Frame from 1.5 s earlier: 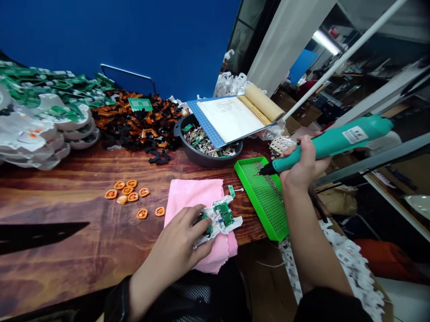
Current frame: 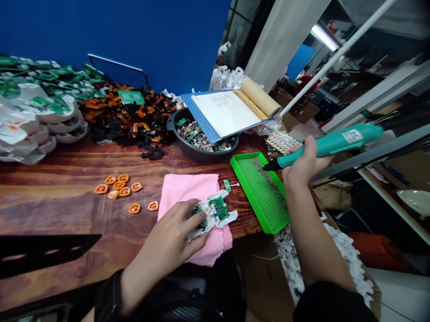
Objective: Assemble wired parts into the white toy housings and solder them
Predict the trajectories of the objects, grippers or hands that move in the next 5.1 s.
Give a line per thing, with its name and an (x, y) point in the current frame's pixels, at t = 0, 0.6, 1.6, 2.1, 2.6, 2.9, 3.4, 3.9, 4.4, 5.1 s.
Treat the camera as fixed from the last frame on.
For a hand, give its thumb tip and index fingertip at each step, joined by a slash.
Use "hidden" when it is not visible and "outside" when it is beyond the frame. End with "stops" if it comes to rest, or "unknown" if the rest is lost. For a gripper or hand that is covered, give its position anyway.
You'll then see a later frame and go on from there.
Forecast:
teal electric screwdriver: (324, 146) (300, 178) (334, 158) (294, 137) (294, 137) (313, 137) (272, 160) (265, 161) (255, 165) (300, 141)
left hand: (205, 231)/(207, 219) (206, 231)/(207, 221) (204, 232)/(208, 221) (204, 231)/(208, 220) (204, 231)/(207, 220) (204, 232)/(207, 221) (206, 234)/(205, 229) (206, 234)/(204, 230) (206, 235)/(206, 229) (205, 231)/(203, 209)
right hand: (311, 138)/(321, 144) (270, 173)/(279, 168) (306, 151)/(316, 146) (283, 131)/(293, 134) (284, 133)/(293, 136) (301, 132)/(311, 135) (240, 160)/(251, 151) (234, 164)/(246, 155) (211, 178)/(220, 165) (290, 135)/(297, 139)

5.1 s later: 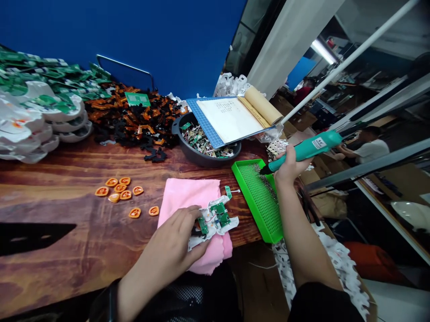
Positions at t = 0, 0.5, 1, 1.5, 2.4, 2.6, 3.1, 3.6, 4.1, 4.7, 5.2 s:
teal electric screwdriver: (302, 151) (300, 152) (312, 180) (293, 195) (292, 201) (291, 201) (285, 199) (276, 203) (275, 210) (333, 161) (309, 157)
left hand: (206, 238)/(205, 216) (206, 238)/(205, 214) (209, 237)/(205, 212) (209, 241)/(205, 213) (202, 236)/(206, 231) (200, 234)/(206, 232) (208, 241)/(206, 211) (208, 240)/(207, 212) (208, 240)/(208, 212) (207, 238)/(206, 210) (208, 236)/(204, 207)
right hand: (292, 145)/(299, 149) (290, 145)/(299, 148) (295, 172)/(306, 164) (253, 194)/(268, 182) (269, 194)/(284, 179) (267, 195)/(283, 182) (255, 194)/(273, 180) (244, 200)/(261, 184) (234, 207)/(252, 188) (314, 157)/(326, 152) (298, 150)/(306, 153)

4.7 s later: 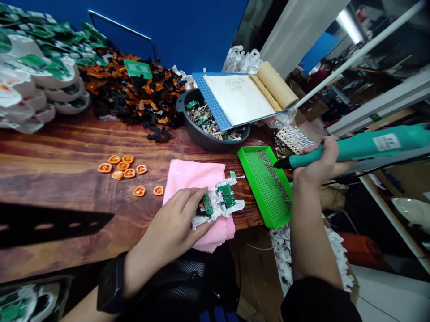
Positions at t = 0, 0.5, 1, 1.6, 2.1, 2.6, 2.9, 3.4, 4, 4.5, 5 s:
teal electric screwdriver: (353, 148) (322, 145) (331, 145) (309, 149) (297, 150) (317, 135) (327, 134) (315, 136) (316, 139) (314, 140) (321, 141)
right hand: (331, 143)/(346, 139) (311, 136)/(319, 140) (319, 138)/(333, 142) (266, 149)/(281, 137) (244, 153)/(260, 140) (275, 136)/(290, 123) (317, 126)/(326, 125) (304, 129)/(312, 132) (306, 130)/(314, 133) (301, 132)/(313, 136) (303, 136)/(306, 137)

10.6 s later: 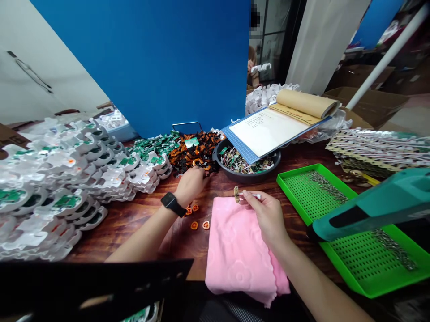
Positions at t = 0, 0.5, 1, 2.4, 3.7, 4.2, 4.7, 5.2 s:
small green wired circuit board: (237, 194) (233, 201) (230, 206) (229, 210) (220, 215) (221, 213) (237, 196) (241, 191)
black and orange plastic bracket: hidden (226, 210) (225, 210) (228, 215) (215, 217) (219, 220) (235, 205) (239, 198)
left hand: (211, 180)/(207, 181) (226, 206)/(222, 202) (225, 208)/(223, 205) (227, 211)/(228, 206) (218, 212)/(218, 210) (222, 218)/(222, 223) (131, 178)/(123, 174) (133, 186)/(116, 171)
right hand: (244, 191)/(242, 194) (237, 197)/(240, 200) (237, 200)/(240, 203) (231, 206)/(229, 203) (230, 214)/(228, 203) (234, 220)/(225, 215) (246, 208)/(243, 203) (250, 202)/(247, 198)

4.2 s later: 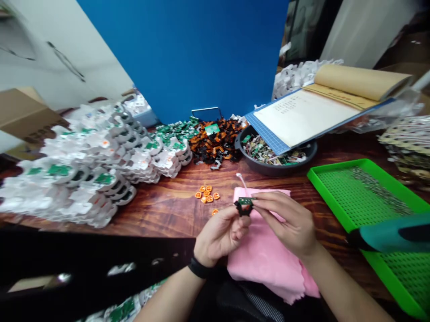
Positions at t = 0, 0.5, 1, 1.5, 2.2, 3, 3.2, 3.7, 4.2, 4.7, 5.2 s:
small green wired circuit board: (245, 202) (264, 187) (269, 181) (258, 225) (249, 223) (248, 221) (248, 221) (245, 221) (253, 225) (262, 230) (301, 219)
black and orange plastic bracket: (243, 209) (262, 196) (266, 188) (256, 228) (248, 230) (248, 228) (248, 228) (245, 229) (253, 233) (261, 238) (298, 228)
white toy housing with circuit board: hidden (143, 154) (150, 150) (253, 215) (254, 216) (258, 213) (258, 213) (257, 212) (258, 217) (263, 216) (307, 209)
left hand: (245, 207)/(246, 213) (155, 160)/(148, 155) (157, 168)/(142, 152) (254, 242)/(238, 208) (244, 219)/(248, 220) (246, 229)/(251, 218) (244, 229)/(251, 218) (240, 229)/(251, 218) (247, 226)/(250, 217) (253, 227)/(253, 224) (235, 234)/(250, 238)
right hand: (260, 210)/(251, 205) (274, 200)/(273, 194) (279, 193)/(277, 189) (272, 229)/(265, 225) (255, 237)/(252, 229) (256, 231)/(252, 226) (256, 233)/(252, 225) (248, 226)/(244, 223) (272, 230)/(274, 214) (265, 232)/(264, 225) (305, 226)/(312, 214)

